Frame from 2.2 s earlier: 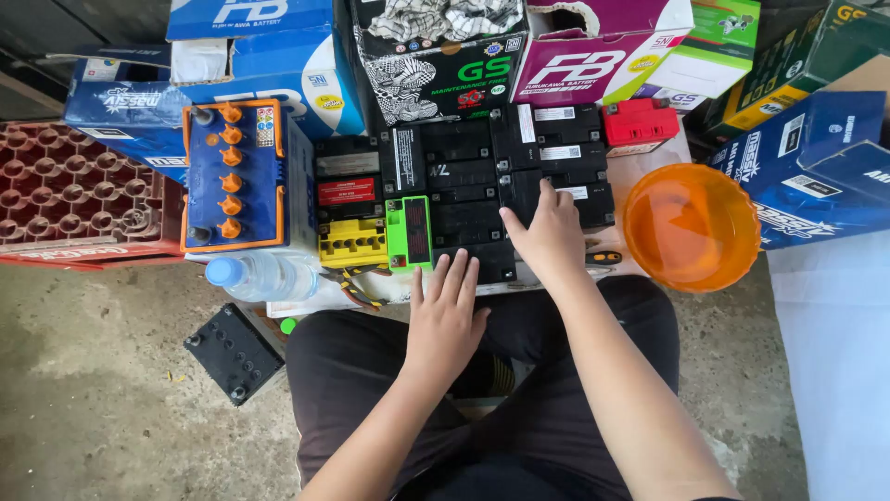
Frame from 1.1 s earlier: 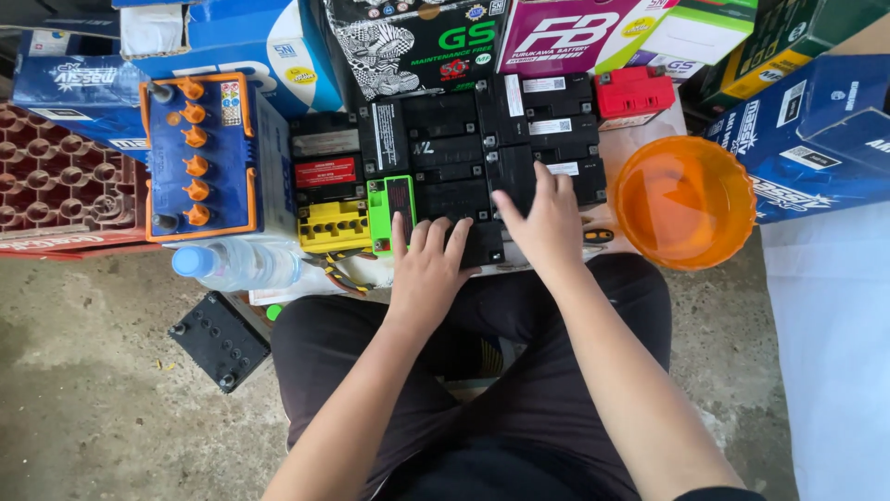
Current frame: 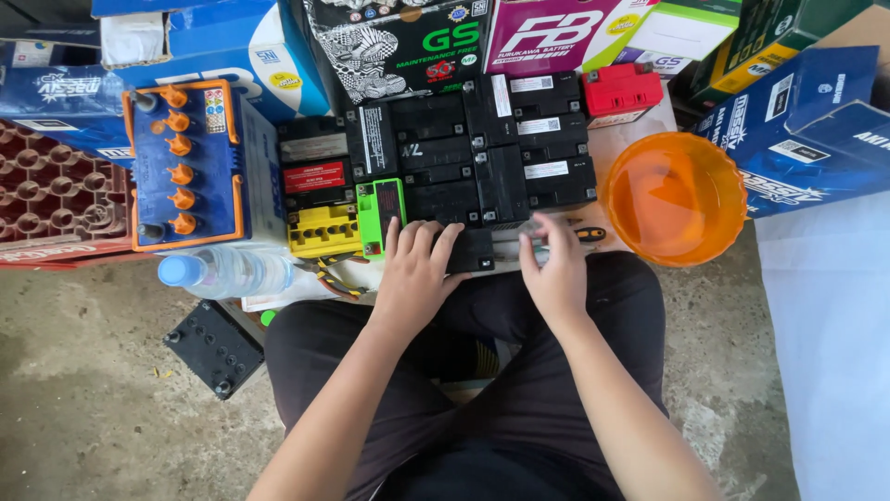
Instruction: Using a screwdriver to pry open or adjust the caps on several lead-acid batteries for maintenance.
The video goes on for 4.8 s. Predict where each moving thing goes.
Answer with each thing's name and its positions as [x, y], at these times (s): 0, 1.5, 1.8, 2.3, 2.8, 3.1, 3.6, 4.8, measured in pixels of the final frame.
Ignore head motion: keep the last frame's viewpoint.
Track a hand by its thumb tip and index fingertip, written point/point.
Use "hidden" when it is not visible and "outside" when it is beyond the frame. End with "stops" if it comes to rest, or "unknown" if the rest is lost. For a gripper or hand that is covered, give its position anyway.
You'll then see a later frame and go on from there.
black GS battery: [501, 184] [501, 181] [501, 175] [500, 175] [500, 178] [501, 177] [503, 186] [500, 205]
black battery with red and white side sticker: [452, 250] [452, 252] [454, 253] [452, 253] [453, 252] [453, 261] [455, 273] [458, 288]
left hand: [469, 279]/[458, 220] [465, 282]/[460, 222] [465, 282]/[460, 222] [464, 282]/[460, 222] [465, 280]/[458, 222] [463, 289]/[461, 232] [464, 297]/[464, 244] [454, 324]/[465, 277]
right hand: [526, 236]/[535, 214] [496, 215]/[522, 173] [477, 186]/[526, 152] [480, 188]/[528, 167] [483, 191]/[528, 168] [483, 190]/[528, 169] [486, 201]/[532, 178] [480, 223]/[519, 180]

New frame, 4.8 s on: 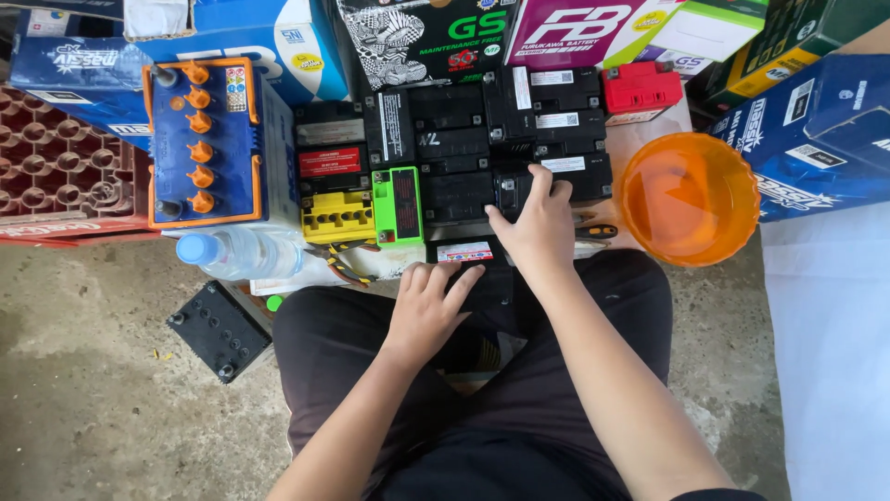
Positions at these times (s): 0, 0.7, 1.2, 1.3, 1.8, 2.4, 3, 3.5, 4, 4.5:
black GS battery: [516, 193] [520, 191] [534, 173] [538, 168] [543, 192] [458, 240] [469, 237] stops
black battery with red and white side sticker: [470, 276] [471, 272] [467, 254] [465, 249] [468, 239] hidden hidden hidden hidden hidden
left hand: [464, 313]/[479, 265] [466, 307]/[481, 258] [477, 277]/[472, 224] [478, 269]/[472, 218] [480, 276]/[436, 207] [463, 287]/[436, 188] [466, 284]/[435, 207] [468, 281]/[433, 207] [468, 283]/[433, 208] [468, 281]/[429, 198]
right hand: [494, 212]/[536, 169] [502, 212]/[538, 166] [514, 182]/[561, 129] [517, 177]/[569, 119] [529, 218]/[565, 134] [474, 281]/[426, 185] [556, 255]/[588, 188] [551, 212]/[578, 128] [547, 214]/[586, 129] [552, 222]/[573, 142]

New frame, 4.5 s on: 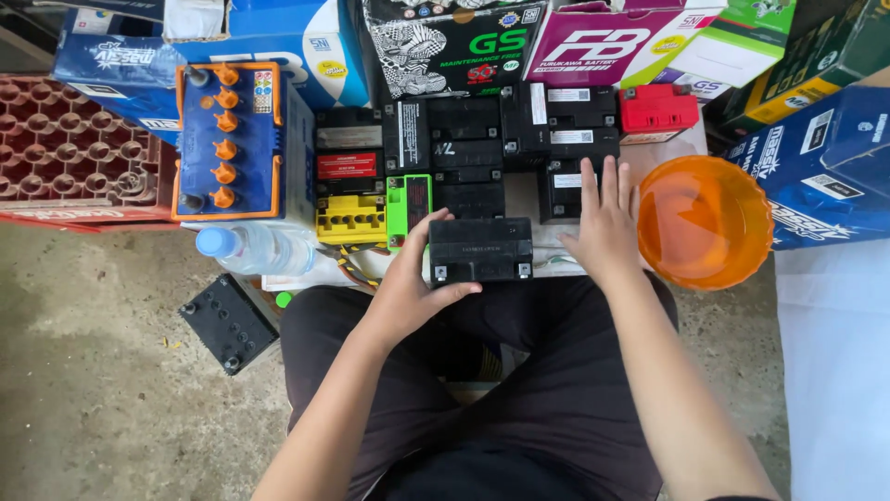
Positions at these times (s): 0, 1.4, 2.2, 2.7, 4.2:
black and orange screwdriver: hidden [585, 246] [611, 246] [648, 277] [668, 303]
left hand: [479, 292]/[445, 209] [440, 311]/[431, 278] [474, 297]/[452, 245] [484, 298]/[469, 243] [474, 299]/[472, 243]
right hand: [564, 239]/[588, 161] [596, 248]/[588, 245] [620, 256]/[611, 238] [664, 305]/[666, 284] [726, 315]/[742, 303]

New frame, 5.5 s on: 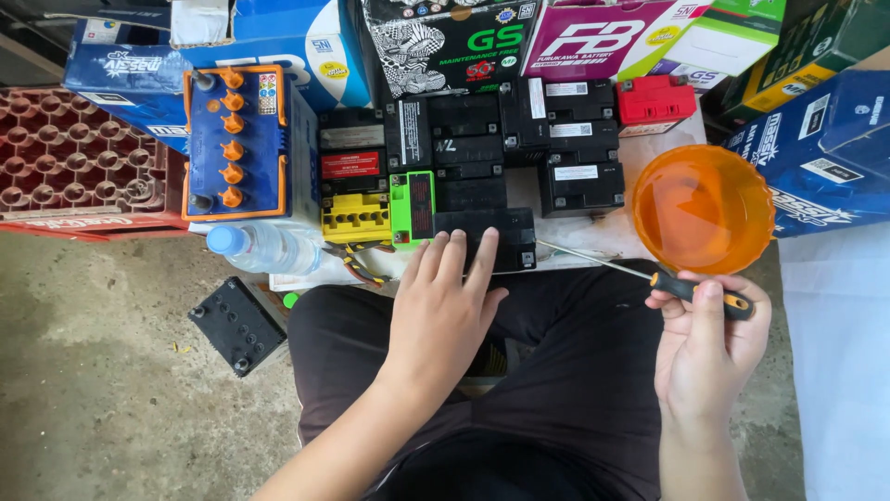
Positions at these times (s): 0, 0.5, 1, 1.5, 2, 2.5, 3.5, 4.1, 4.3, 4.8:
black and orange screwdriver: [654, 280] [653, 277] [652, 275] [645, 274] [643, 270] [641, 268] [656, 284] [611, 339] [606, 350] [646, 351]
black battery cap strip: [505, 238] [505, 238] [505, 238] [521, 234] hidden hidden [493, 221] [529, 296] [548, 315] [566, 312]
left hand: [499, 288]/[489, 227] [515, 285]/[505, 230] [508, 277]/[503, 227] [510, 253]/[500, 230] [494, 251]/[500, 243] [492, 247]/[497, 244] [470, 235]/[481, 218] [507, 314]/[519, 284] [520, 331]/[529, 302] [534, 331]/[534, 297]
right hand: [710, 290]/[725, 278] [712, 286]/[723, 273] [713, 281]/[720, 270] [706, 277]/[706, 267] [702, 269]/[694, 262] [695, 267]/[690, 259] [713, 273]/[697, 269] [643, 276]/[646, 259] [606, 298]/[604, 269] [607, 298]/[604, 289]

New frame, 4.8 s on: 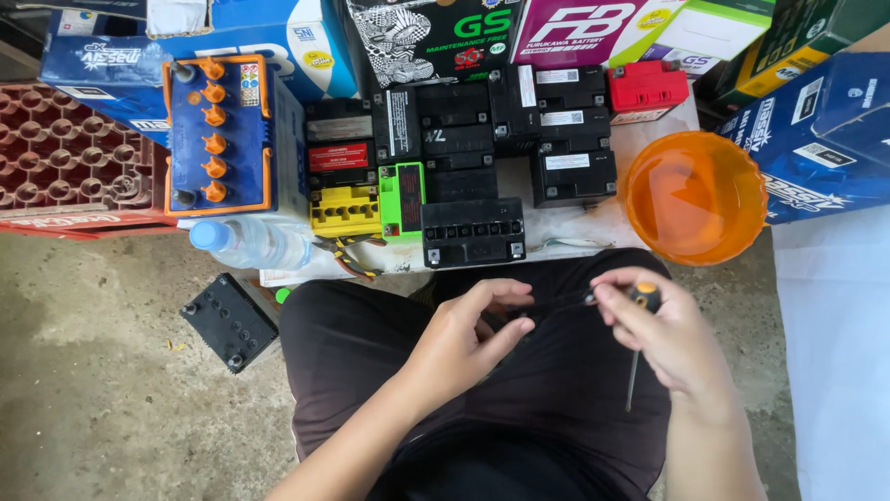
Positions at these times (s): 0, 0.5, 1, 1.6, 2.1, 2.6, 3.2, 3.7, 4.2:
black and orange screwdriver: [638, 341] [633, 281] [617, 262] [629, 279] [639, 315] [680, 313] [627, 321] [593, 311] [578, 297]
black battery cap strip: [553, 303] [562, 238] [559, 236] [549, 227] stops
left hand: [525, 323]/[525, 289] [503, 356]/[512, 334] [488, 368]/[497, 348] [442, 300]/[450, 291] [452, 283]/[415, 216] [468, 279]/[438, 191] [462, 279]/[443, 199] stops
right hand: [600, 289]/[596, 280] [601, 234]/[598, 228] [592, 234]/[595, 228] [605, 231]/[609, 216] [651, 261]/[651, 245] [764, 297]/[778, 258] [642, 349]/[720, 347] [587, 338]/[660, 336] [565, 318]/[617, 310]

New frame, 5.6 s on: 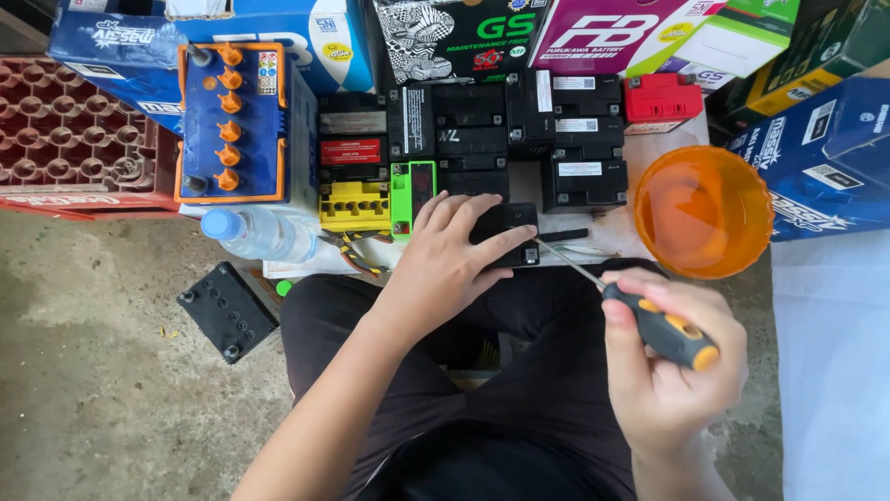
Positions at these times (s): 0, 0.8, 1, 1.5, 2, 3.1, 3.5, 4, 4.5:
black and orange screwdriver: [608, 289] [602, 294] [600, 282] [596, 323] [601, 309] [604, 328] [605, 311] [604, 315] [599, 326]
right hand: [609, 301]/[665, 291] [603, 306]/[658, 296] [602, 293]/[654, 277] [596, 345]/[652, 350] [603, 329]/[655, 326] [612, 351]/[666, 360] [607, 330]/[661, 330] [610, 334]/[666, 338] [600, 351]/[657, 358]

